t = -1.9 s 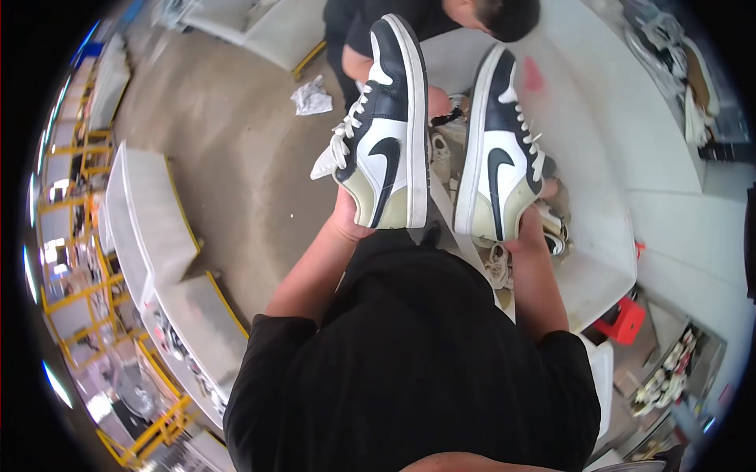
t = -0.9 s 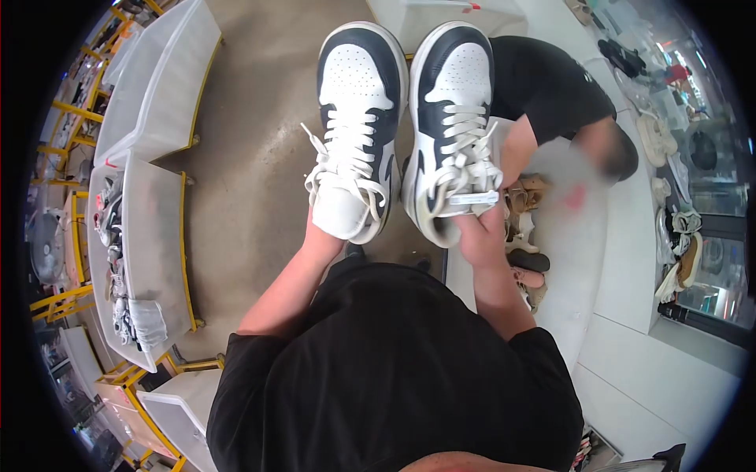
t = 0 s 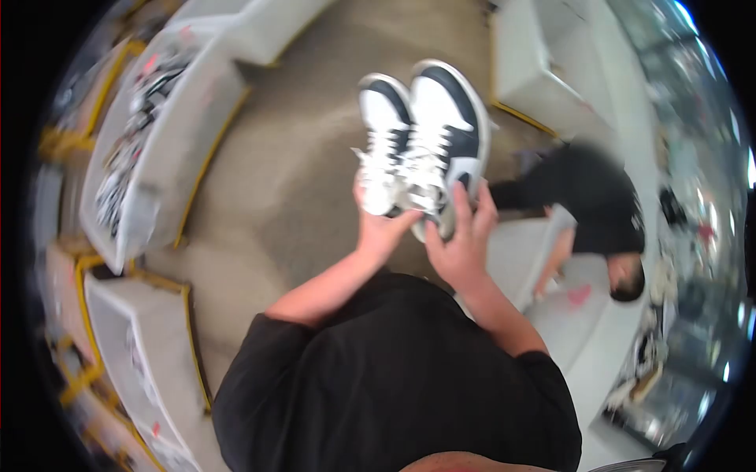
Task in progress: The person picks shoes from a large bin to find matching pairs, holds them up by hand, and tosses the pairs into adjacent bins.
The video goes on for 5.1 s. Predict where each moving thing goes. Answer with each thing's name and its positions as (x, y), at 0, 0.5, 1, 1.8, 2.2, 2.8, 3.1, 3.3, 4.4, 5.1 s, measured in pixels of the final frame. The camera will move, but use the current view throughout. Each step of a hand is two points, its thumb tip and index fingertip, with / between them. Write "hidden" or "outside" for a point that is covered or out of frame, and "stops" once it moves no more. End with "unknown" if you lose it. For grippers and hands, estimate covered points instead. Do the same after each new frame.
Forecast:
black and white Nike low-top sneaker: (383, 142) (299, 217) (95, 136) hidden hidden hidden hidden hidden hidden hidden
black and white Nike low-top sneaker: (446, 142) (320, 193) (115, 148) hidden hidden hidden hidden hidden hidden hidden
white Nike running shoe: hidden hidden hidden (547, 302) (547, 302) (539, 310) (554, 330) (567, 311) (584, 297) (607, 292)
white Nike running shoe: hidden hidden hidden (550, 304) (550, 304) (539, 300) (546, 318) (532, 330) (545, 330) (570, 319)
left hand: (420, 212)/(370, 172) (312, 212)/(333, 209) (153, 155)/(167, 157) (479, 258)/(473, 253) (555, 299)/(549, 292) (565, 300)/(560, 298) (568, 322)/(567, 322) (560, 326)/(559, 331) (595, 286)/(585, 302) (597, 305)/(608, 281)
right hand: (432, 225)/(460, 184) (398, 243)/(399, 217) (445, 255)/(448, 237) (505, 354)/(510, 353) (554, 349)/(556, 351) (561, 335)/(563, 334) (564, 363)/(560, 356) (561, 350)/(555, 348) (564, 349)/(570, 340) (585, 333)/(597, 333)

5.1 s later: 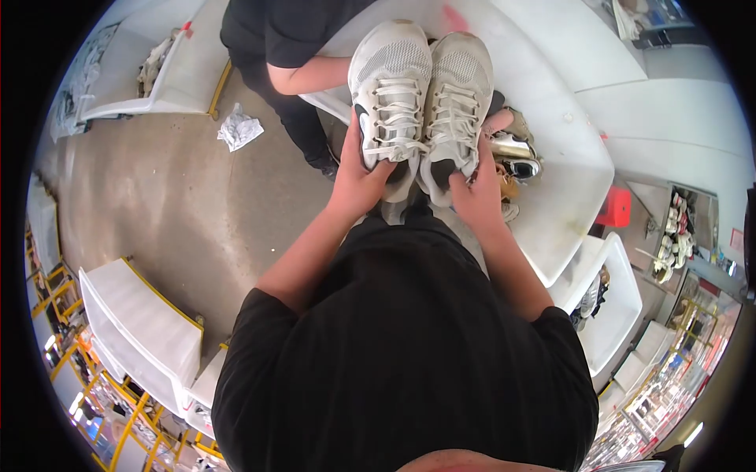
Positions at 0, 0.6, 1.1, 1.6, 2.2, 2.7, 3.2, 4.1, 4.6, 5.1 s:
white Nike running shoe: (391, 100) (238, 206) (280, 367) hidden hidden hidden hidden hidden hidden hidden
white Nike running shoe: (455, 112) (278, 160) (276, 332) hidden hidden hidden hidden hidden hidden hidden
black shoe with white tag: (448, 150) (448, 150) (448, 150) (448, 150) (448, 150) (448, 150) (448, 150) (448, 150) (446, 147) (475, 113)
left hand: (399, 158)/(362, 107) (259, 214)/(257, 197) (264, 363)/(261, 353) (230, 376)/(233, 370) (310, 195)/(312, 189) (320, 191)/(321, 187) (319, 206)/(319, 201) (386, 91)/(381, 92) (370, 95)/(367, 98) (369, 96)/(366, 100)
right hand: (458, 173)/(475, 131) (269, 243)/(245, 221) (306, 253)/(293, 250) (289, 241)/(279, 239) (283, 389)/(285, 371) (443, 354)/(441, 347) (468, 440)/(472, 429) (486, 185)/(486, 185) (463, 157)/(465, 154) (479, 116)/(481, 116)

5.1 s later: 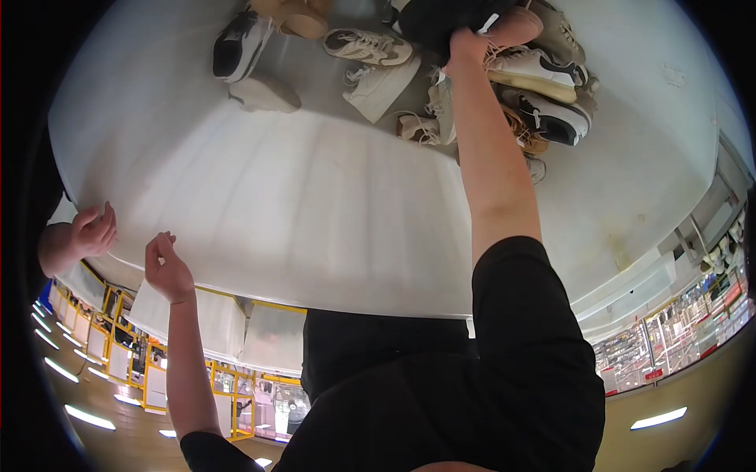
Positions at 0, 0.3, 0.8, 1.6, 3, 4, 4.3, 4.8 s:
black shoe with white tag: (439, 24) (443, 14) (499, 211) (584, 396) stops
black shoe with dark sole: (470, 7) (471, 2) (494, 223) (593, 426) stops
white sneaker with mint heel: (442, 109) (442, 109) (442, 109) (442, 109) (384, 157) (218, 223) stops
tan lace-up shoe: (528, 136) (528, 136) (528, 136) (528, 136) (528, 136) (528, 136) (510, 132) (442, 154)
left hand: (162, 236)/(166, 235) (160, 239)/(166, 237) (168, 246)/(174, 244) (170, 247)/(171, 243) (163, 245)/(164, 242) (168, 253)/(155, 234) (165, 254)/(154, 236) unknown
right hand: (449, 30)/(456, 25) (463, 6)/(465, 10) (499, 203)/(484, 191) (595, 310)/(600, 298) (417, 197)/(414, 168) (361, 149)/(382, 114) (489, 131)/(492, 105) (582, 72)/(596, 79)

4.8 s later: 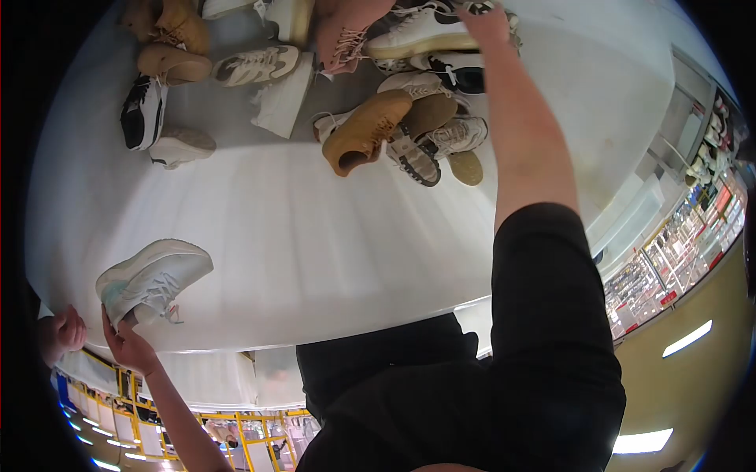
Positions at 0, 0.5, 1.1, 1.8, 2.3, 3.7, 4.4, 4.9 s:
white sneaker with mint heel: (154, 283) (152, 280) (153, 277) (148, 288) (147, 314) (368, 438) (321, 435) outside
white sneaker with black heel and cream sole: (423, 32) (377, 107) (377, 113) hidden hidden hidden hidden hidden
pair of white Adidas sneakers with black stripes: hidden (387, 37) (378, 43) (362, 95) (354, 223) outside outside hidden
right hand: (478, 2)/(498, 5) (403, 138)/(412, 128) (383, 19)/(380, 17) (422, 142)/(391, 99) (347, 362)/(362, 353) outside outside outside

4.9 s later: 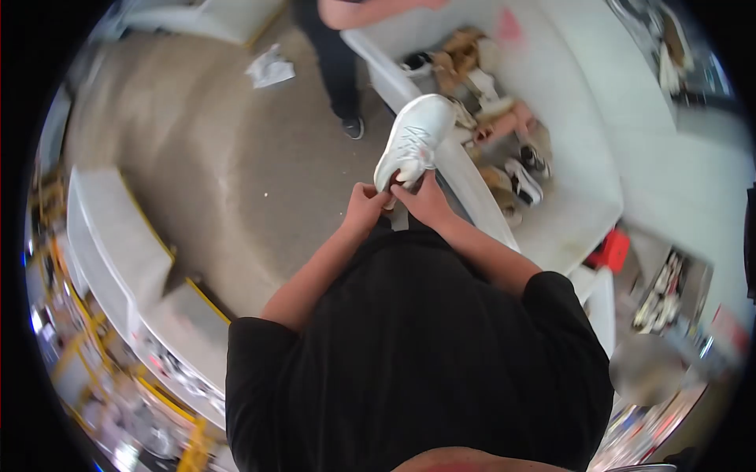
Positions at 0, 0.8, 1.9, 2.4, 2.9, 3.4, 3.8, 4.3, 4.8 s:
white sneaker with mint heel: (413, 142) (376, 77) (320, 62) (327, 63) (319, 59) (317, 68) (322, 84) (329, 86) (327, 68)
tan lace-up shoe: (437, 192) (437, 192) (473, 180) (453, 130) (451, 112) stops
cream sneaker with brown tread: (444, 169) (444, 169) (444, 169) (444, 169) (470, 174) (469, 171) (461, 155) (459, 159) (446, 120)
left hand: (388, 192)/(378, 188) (405, 79)/(404, 67) (356, 77)/(353, 68) (362, 75)/(359, 71) (356, 68)/(344, 71) (357, 76)/(343, 77) (368, 86)/(353, 84) (373, 82)/(355, 77) (371, 70)/(355, 69)
right hand: (397, 188)/(417, 158) (485, 156)/(486, 152) (454, 171)/(460, 174) (454, 124)/(451, 129) (460, 166)/(462, 170) (462, 164)/(463, 169) (472, 144)/(471, 150) (468, 148)/(467, 155) (460, 125)/(460, 124)

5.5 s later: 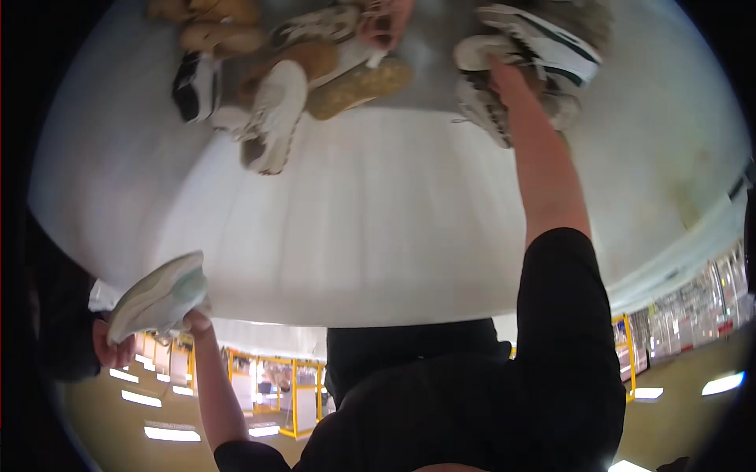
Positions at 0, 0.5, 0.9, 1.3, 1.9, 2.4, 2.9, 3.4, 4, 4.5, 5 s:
white sneaker with mint heel: (159, 297) (158, 272) (226, 133) (226, 133) (226, 133) (226, 133) (226, 133) (226, 133) hidden hidden hidden
cream sneaker with brown tread: (274, 117) (274, 117) (274, 117) (274, 117) (274, 117) (281, 122) (306, 104) (338, 247) (433, 302) (303, 421) outside
cream sneaker with brown tread: (487, 52) (494, 59) (348, 192) (257, 290) (256, 354) (242, 334) (237, 322) (218, 366) (215, 464) outside outside
left hand: (172, 300)/(175, 287) (176, 300)/(170, 294) (200, 268)/(191, 246) (201, 347)/(202, 311) (260, 389)/(233, 335) (262, 379)/(221, 345) (258, 355)/(221, 344) (247, 396)/(212, 400) outside outside outside
right hand: (490, 52)/(488, 66) (484, 56)/(474, 60) (369, 220)/(352, 170) (302, 298)/(241, 262) (220, 317)/(203, 289) (293, 144)/(293, 114) (303, 146)/(303, 115) (384, 319)/(388, 285) (454, 341)/(466, 326) (339, 446)/(321, 427) outside

